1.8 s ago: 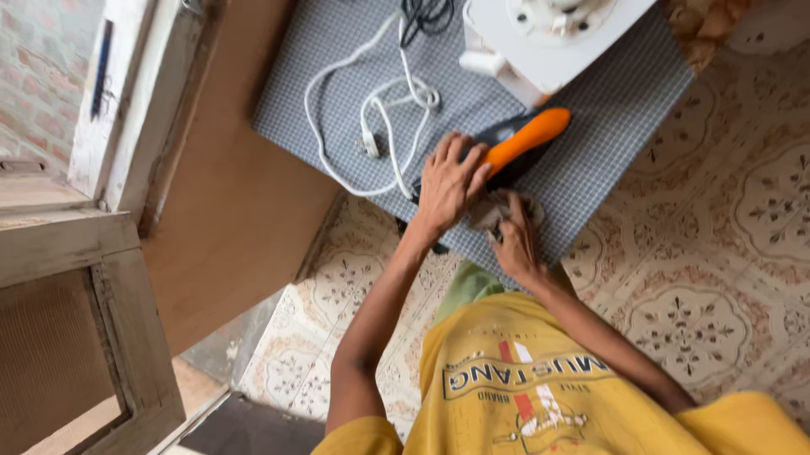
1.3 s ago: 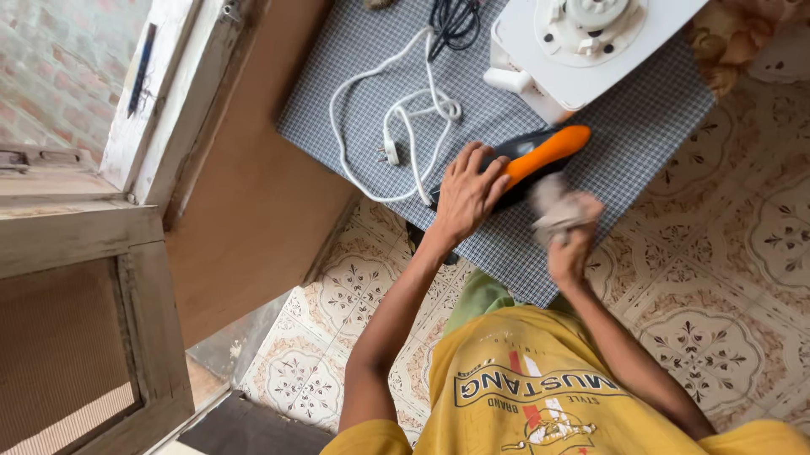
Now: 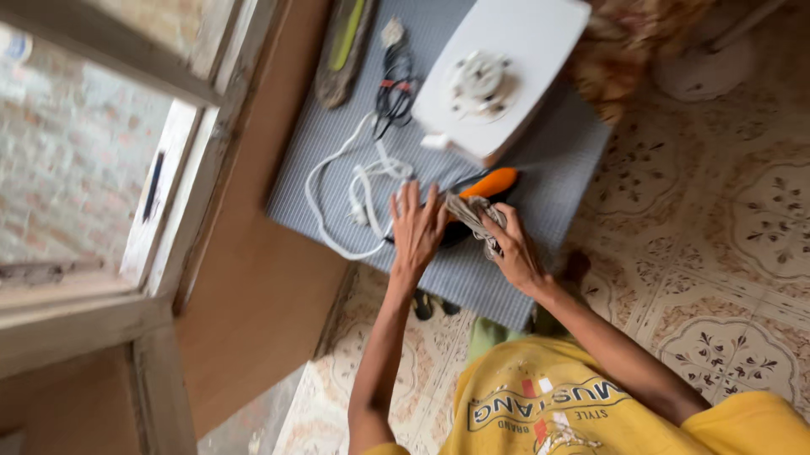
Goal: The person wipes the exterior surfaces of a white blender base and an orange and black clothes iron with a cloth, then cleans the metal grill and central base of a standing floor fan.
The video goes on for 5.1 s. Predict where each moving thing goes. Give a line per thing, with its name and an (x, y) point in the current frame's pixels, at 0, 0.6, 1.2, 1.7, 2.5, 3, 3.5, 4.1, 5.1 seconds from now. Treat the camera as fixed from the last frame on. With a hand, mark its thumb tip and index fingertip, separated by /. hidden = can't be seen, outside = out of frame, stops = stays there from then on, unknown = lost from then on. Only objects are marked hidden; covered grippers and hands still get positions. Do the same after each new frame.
grey cleaning cloth: (473, 215) outside outside outside outside outside outside outside outside
left hand: (445, 204)/(436, 185) outside outside outside outside outside outside outside outside
right hand: (495, 247)/(488, 215) outside outside outside outside outside outside outside outside

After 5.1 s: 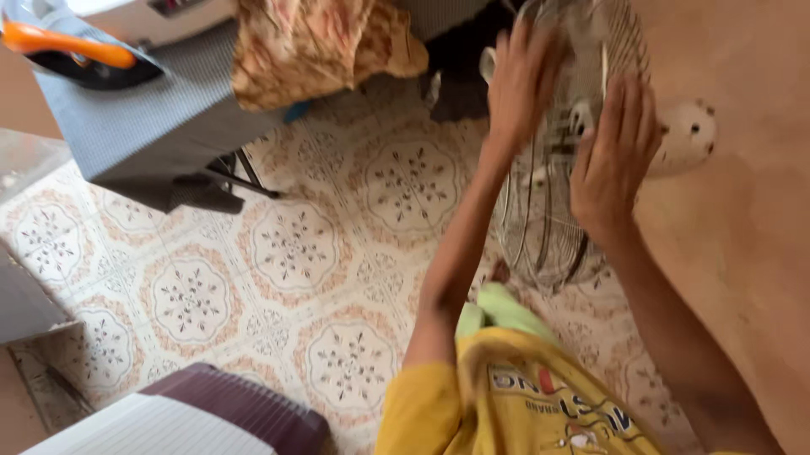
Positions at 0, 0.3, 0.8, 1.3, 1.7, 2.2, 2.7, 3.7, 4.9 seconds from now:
grey cleaning cloth: (563, 35) (570, 47) outside outside (501, 101) (503, 159) (499, 203) (495, 181) (511, 67)
standing fan with wire grill: (572, 136) (568, 113) (567, 75) (561, 76) (552, 86) (544, 148) (542, 177) (536, 163) (547, 115)
left hand: (553, 68)/(555, 41) (548, 65)/(555, 31) (554, 25)/outside (535, 17)/outside (507, 112)/(506, 88) (513, 172)/(512, 160) (509, 209)/(505, 200) (502, 197)/(500, 189) (536, 81)/(532, 58)
right hand: (595, 120)/(619, 72) (592, 119)/(616, 67) (559, 97)/(592, 48) (526, 131)/(545, 86) (526, 111)/(530, 82) (528, 195)/(521, 161) (528, 211)/(520, 185) (509, 221)/(498, 199) (489, 113)/(491, 96)

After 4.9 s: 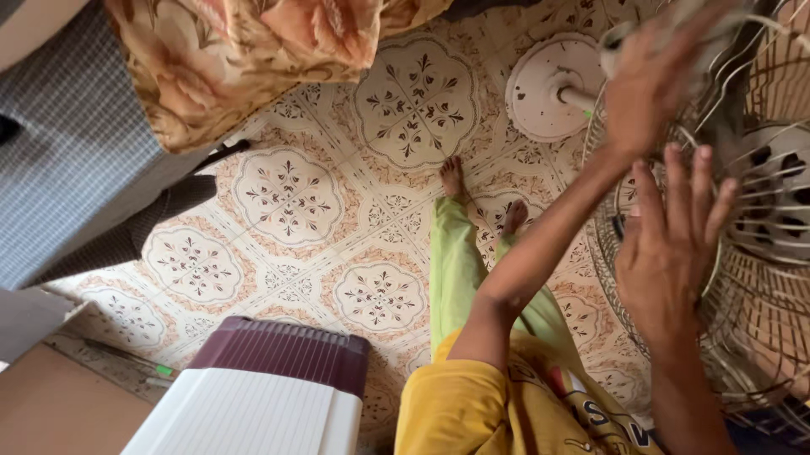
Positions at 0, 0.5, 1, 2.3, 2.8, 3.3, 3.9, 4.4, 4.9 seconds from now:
grey cleaning cloth: (633, 38) hidden hidden (647, 277) (656, 298) (642, 283) (622, 218) (697, 233) outside
standing fan with wire grill: (734, 209) (727, 194) (737, 193) (657, 284) (668, 277) (665, 274) (685, 265) (713, 281) outside
left hand: (676, 70)/(680, 29) (671, 41)/outside (663, 27)/outside (631, 290)/(634, 279) (636, 308)/(638, 301) (632, 293)/(632, 280) (620, 228)/(612, 209) (685, 246)/(685, 231) (800, 192)/outside
right hand: (636, 208)/(638, 171) (621, 186)/(639, 139) (625, 193)/(636, 146) (666, 381)/(673, 349) (684, 360)/(680, 330) (692, 351)/(690, 326) (696, 346)/(695, 320) (705, 366)/(699, 341) (800, 337)/outside

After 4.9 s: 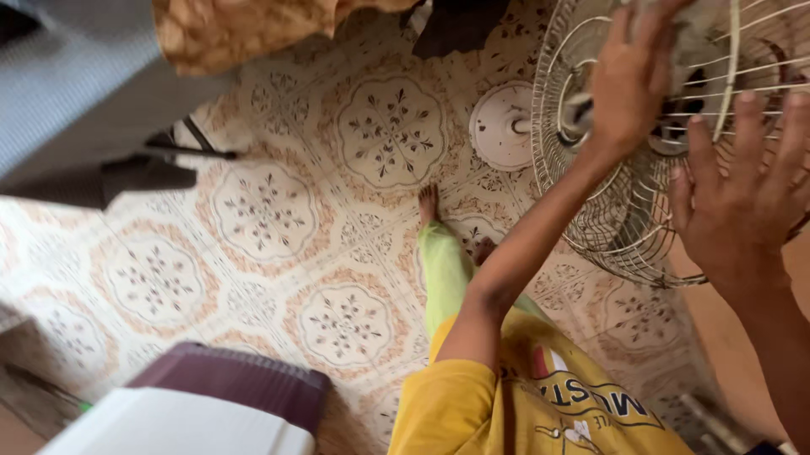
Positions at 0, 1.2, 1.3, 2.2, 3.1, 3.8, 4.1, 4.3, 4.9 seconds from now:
grey cleaning cloth: (683, 44) outside outside (699, 155) (583, 217) (537, 236) (547, 237) (543, 227) (556, 213)
standing fan with wire grill: (677, 107) (743, 59) (735, 71) (792, 105) (643, 156) (605, 178) (588, 192) (582, 189) (568, 188)
left hand: (657, 56)/(657, 20) (803, 14)/outside outside (719, 192)/(745, 164) (590, 245)/(588, 230) (537, 237)/(526, 223) (561, 249)/(544, 238) (541, 234)/(525, 220) (547, 225)/(540, 212)
right hand: (680, 178)/(701, 127) outside outside (746, 184)/(797, 129) (631, 236)/(628, 199) (601, 267)/(575, 237) (597, 254)/(576, 235) (599, 253)/(579, 235) (597, 265)/(569, 239)

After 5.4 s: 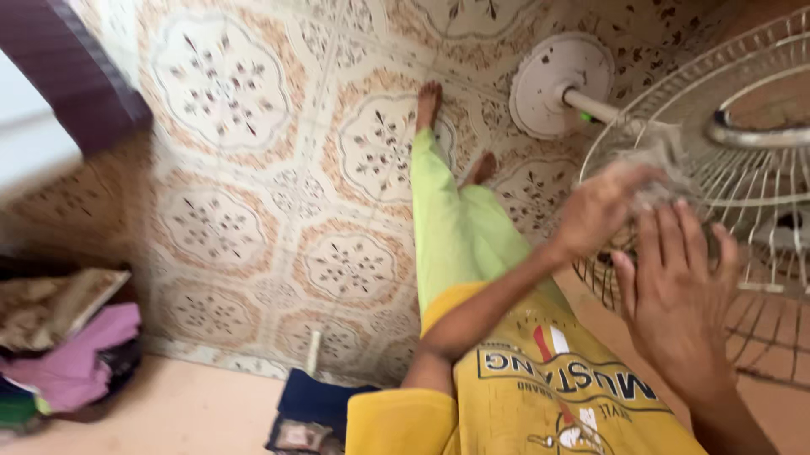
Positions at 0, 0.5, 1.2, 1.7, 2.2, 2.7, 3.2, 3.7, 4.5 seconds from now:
grey cleaning cloth: (656, 167) (652, 151) outside outside outside outside outside outside outside
standing fan with wire grill: (740, 190) (791, 171) outside outside outside outside outside outside outside
left hand: (628, 182)/(645, 160) (637, 167)/(658, 148) outside outside outside outside outside outside (797, 290)/(802, 272)
right hand: (612, 252)/(641, 208) (648, 213)/(671, 181) outside outside outside outside outside outside outside

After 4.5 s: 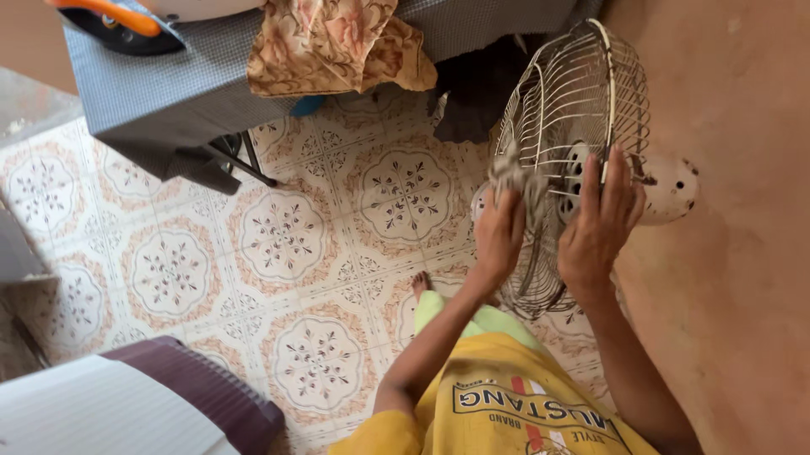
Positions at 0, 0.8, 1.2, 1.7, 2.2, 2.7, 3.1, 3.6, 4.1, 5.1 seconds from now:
grey cleaning cloth: (518, 185) (523, 155) (507, 166) (501, 174) (498, 209) (501, 203) (483, 204) (494, 190) (509, 128) hidden
standing fan with wire grill: (570, 167) (546, 166) (543, 160) (547, 163) (554, 171) (535, 172) (540, 189) (552, 188) (542, 163) (551, 171)
left hand: (521, 198)/(520, 191) (512, 158)/(517, 142) (498, 174)/(501, 152) (493, 190)/(494, 173) (489, 227)/(490, 215) (488, 224)/(490, 216) (479, 210)/(480, 197) (492, 178)/(493, 177) (510, 132)/(512, 126) (563, 108)/(564, 116)
right hand: (591, 201)/(593, 154) (565, 214)/(565, 176) (525, 214)/(552, 178) (497, 225)/(505, 184) (507, 230)/(504, 190) (478, 223)/(483, 197) (481, 217)/(490, 194) (477, 218)/(487, 201) (486, 168)/(494, 150) (494, 99)/(502, 84)

